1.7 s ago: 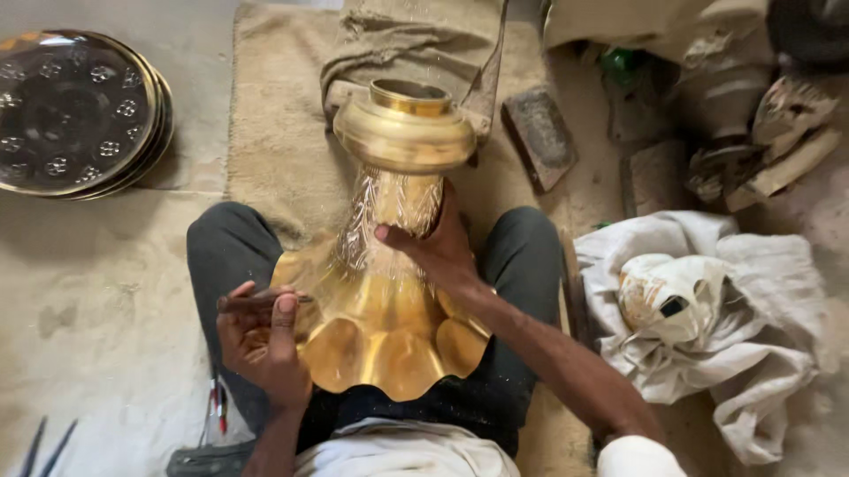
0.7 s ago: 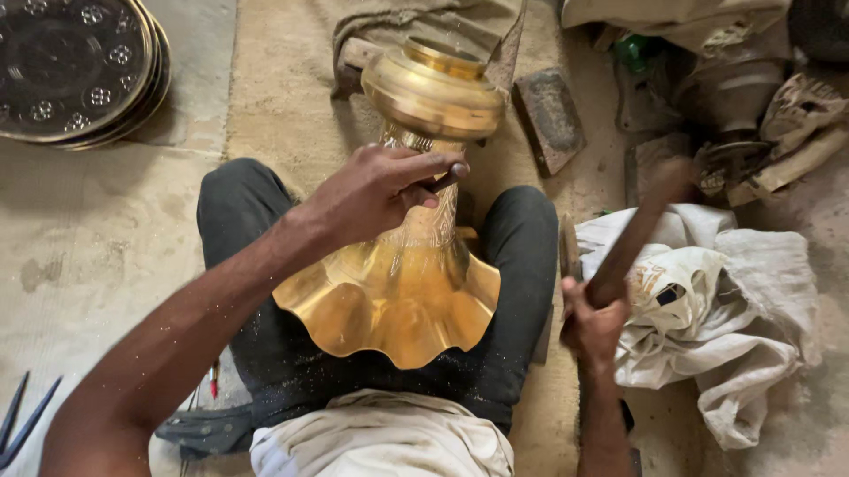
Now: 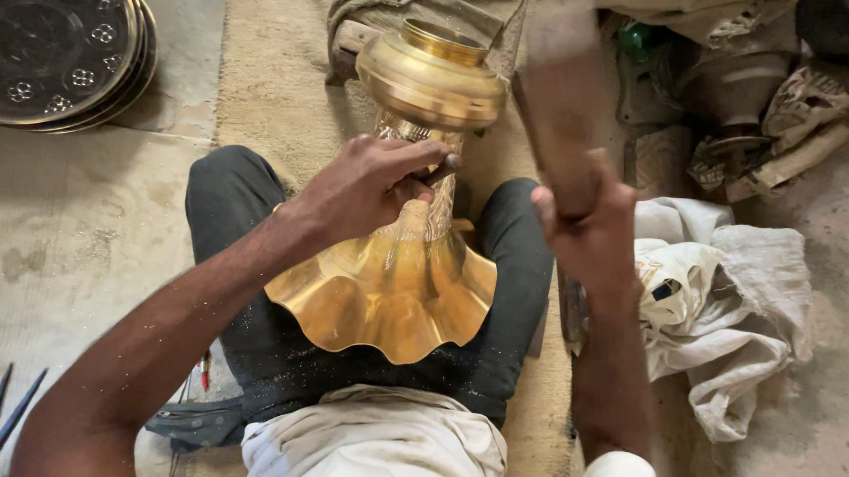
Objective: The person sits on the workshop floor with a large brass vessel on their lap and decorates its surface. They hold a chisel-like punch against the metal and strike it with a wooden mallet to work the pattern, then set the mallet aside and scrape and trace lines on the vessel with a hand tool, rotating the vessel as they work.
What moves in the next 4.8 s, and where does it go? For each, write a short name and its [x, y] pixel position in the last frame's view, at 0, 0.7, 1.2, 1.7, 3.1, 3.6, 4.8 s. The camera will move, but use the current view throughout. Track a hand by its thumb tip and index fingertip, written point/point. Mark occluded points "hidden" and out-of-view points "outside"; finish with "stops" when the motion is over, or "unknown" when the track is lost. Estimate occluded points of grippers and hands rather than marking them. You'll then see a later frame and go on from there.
wooden mallet stick: [564, 119] [550, 127] [496, 155] [525, 149] [528, 113] [555, 110] [466, 168]
small metal chisel punch: [438, 171] [437, 166] [428, 169] [431, 161] [413, 156] [406, 156] hidden
left hand: [430, 183]/[453, 157] [416, 176]/[446, 152] [412, 173]/[446, 145] [429, 179]/[443, 149] [411, 174]/[419, 135] [409, 172]/[408, 143] [403, 179]/[400, 164]
right hand: [539, 192]/[561, 165] [547, 195]/[560, 175] [573, 189]/[568, 177] [559, 197]/[571, 167] [543, 164]/[568, 143] [541, 162]/[576, 144] [576, 205]/[574, 166]

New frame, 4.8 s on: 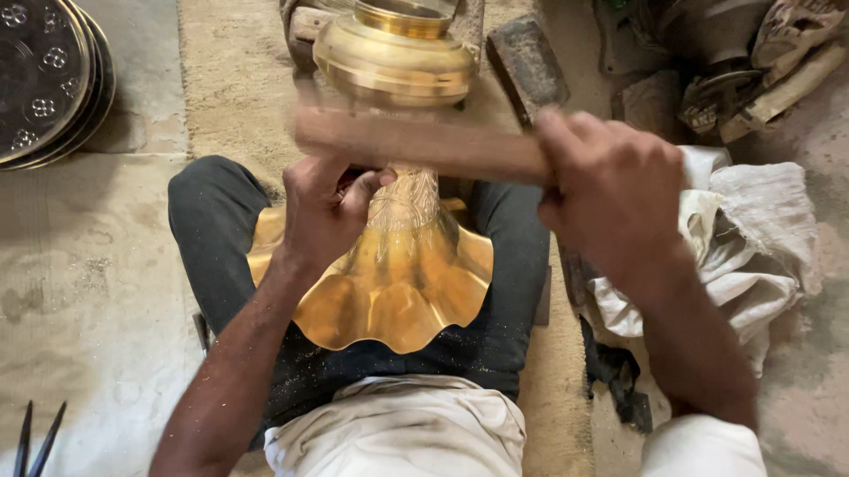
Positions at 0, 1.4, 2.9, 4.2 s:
wooden mallet stick: [444, 148] [443, 117] [460, 166] [559, 229]
left hand: [381, 169]/[375, 153] [395, 156]/[397, 137] [344, 166]/[333, 143] [188, 305]/[152, 295]
right hand: [562, 171]/[555, 130] [530, 162]/[522, 118] [570, 190]/[561, 174] [561, 187]/[563, 170]

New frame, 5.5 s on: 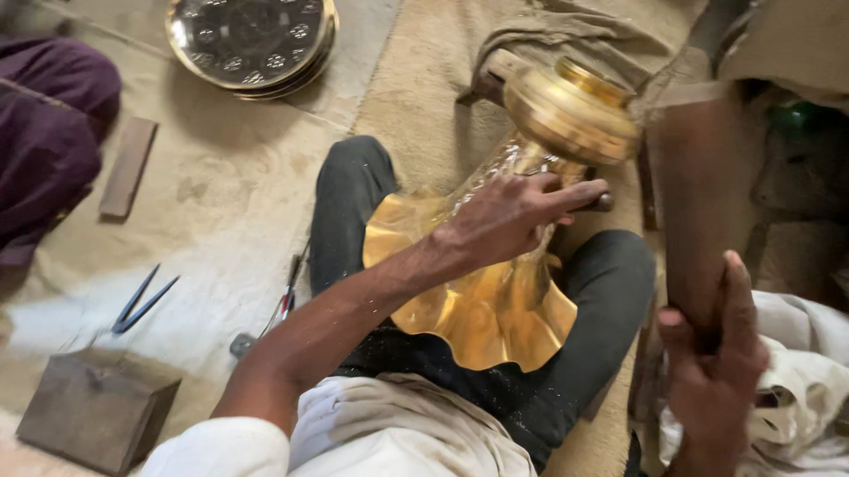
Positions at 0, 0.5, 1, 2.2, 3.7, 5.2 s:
wooden mallet stick: [696, 225] [705, 318] hidden hidden hidden hidden
small metal chisel punch: [586, 203] [323, 250] [133, 284] [513, 317] [543, 365] [492, 101]
metal divider compass: [139, 302] [139, 302] [157, 285] [551, 308] [539, 343] [551, 397]
left hand: [564, 216]/[604, 184] [303, 137]/[295, 112] [182, 291]/[133, 283] [502, 292]/[507, 283] [520, 347]/[513, 343] [539, 161]/[521, 88]
right hand: [657, 306]/[710, 252] [638, 357]/[668, 357] [587, 400]/[591, 387] [540, 329]/[537, 311] [509, 367]/[524, 362] [528, 389]/[549, 383]

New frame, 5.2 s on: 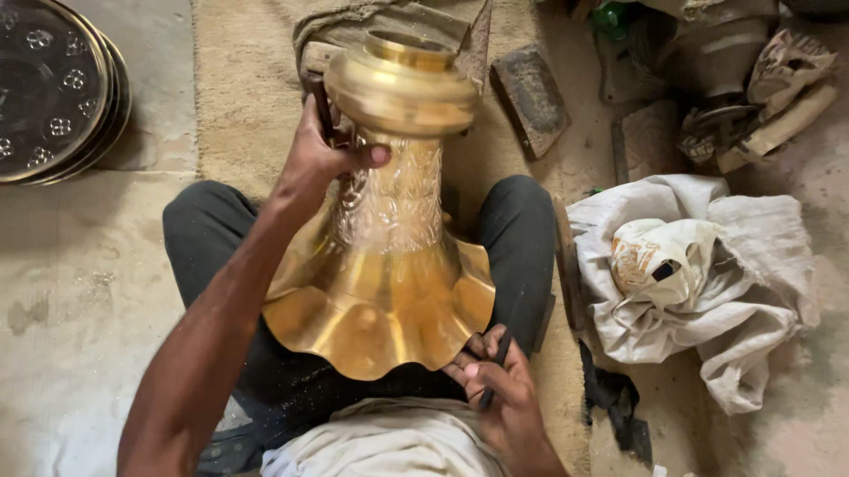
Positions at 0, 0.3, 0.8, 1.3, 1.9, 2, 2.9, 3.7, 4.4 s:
engraved brass vessel: [391, 212] [391, 208] [386, 210] [387, 209] [386, 209] [383, 210] [386, 210] [387, 213] [372, 219]
small metal chisel punch: [321, 109] [303, 128] [379, 229] [372, 231] [363, 224] [363, 222] [367, 202] [334, 197] [315, 193]
metal divider compass: [495, 368] [512, 341] [448, 292] [438, 287] [431, 269] [429, 267] [434, 265] [443, 275] [416, 258]
left hand: [391, 159]/[349, 80] [387, 176]/[325, 100] [416, 272]/[374, 217] [412, 272]/[368, 224] [410, 270]/[360, 216] [406, 259]/[354, 206] [404, 238]/[358, 189] [349, 237]/[334, 168] [327, 232]/[324, 165]
right hand: [474, 368]/[491, 352] [488, 345]/[509, 325] [440, 308]/[455, 267] [434, 307]/[446, 264] [434, 293]/[438, 252] [433, 287]/[436, 249] [433, 280]/[443, 243] [433, 289]/[451, 257] [428, 287]/[419, 245]

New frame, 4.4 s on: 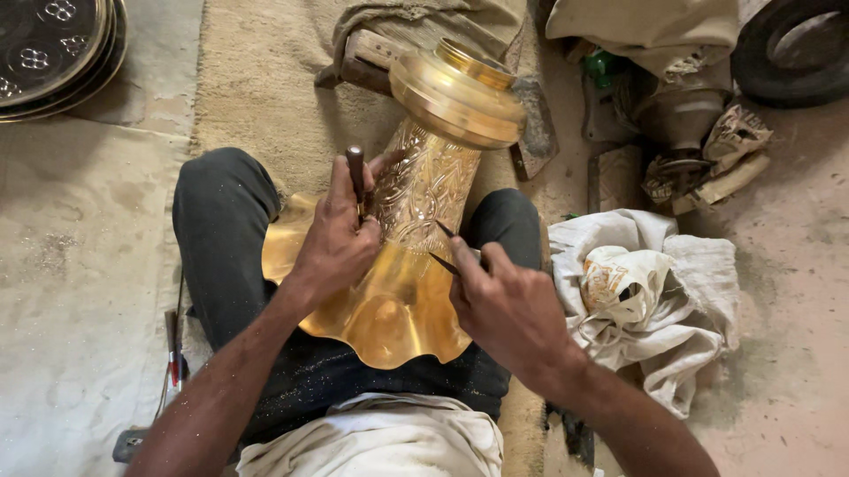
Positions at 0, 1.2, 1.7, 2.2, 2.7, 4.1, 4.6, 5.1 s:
engraved brass vessel: [414, 212] [417, 211] [418, 213] [423, 218] [423, 218] [151, 121] outside outside
small metal chisel punch: [357, 179] [356, 178] [353, 175] [327, 181] [263, 414] [83, 383] [186, 274] [250, 206]
metal divider compass: [451, 254] [462, 259] [469, 268] [472, 278] [563, 136] outside outside outside
left hand: [364, 219]/[370, 152] [359, 220]/[371, 169] [358, 218]/[363, 186] [352, 215]/[357, 149] [267, 348]/[287, 384] [146, 354]/[143, 362] [253, 203]/[236, 221] [249, 187]/[235, 206]
right hand: [460, 283]/[455, 242] [459, 278]/[460, 238] [466, 283]/[480, 249] [468, 287]/[487, 262] [551, 144]/[547, 154] outside outside outside

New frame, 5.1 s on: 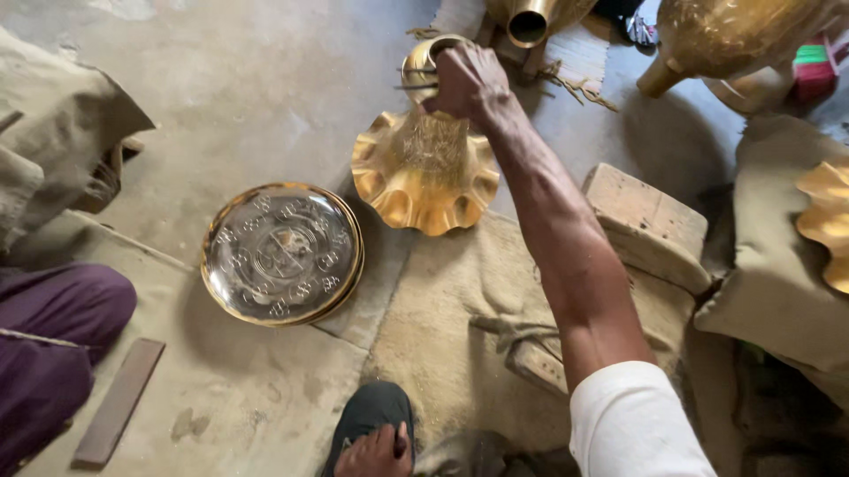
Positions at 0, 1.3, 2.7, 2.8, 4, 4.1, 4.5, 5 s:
engraved brass vessel: [427, 143] [405, 158] stops
plain brass vessel: [829, 223] [829, 223] outside outside outside outside outside [506, 457]
small metal chisel punch: [399, 444] hidden hidden hidden outside outside outside outside
metal divider compass: [422, 80] outside outside outside outside outside outside outside
left hand: [402, 423]/[389, 443] [430, 410]/[405, 421] outside outside outside outside outside outside
right hand: [420, 109]/[444, 81] [841, 450]/[820, 448] outside outside outside outside outside outside

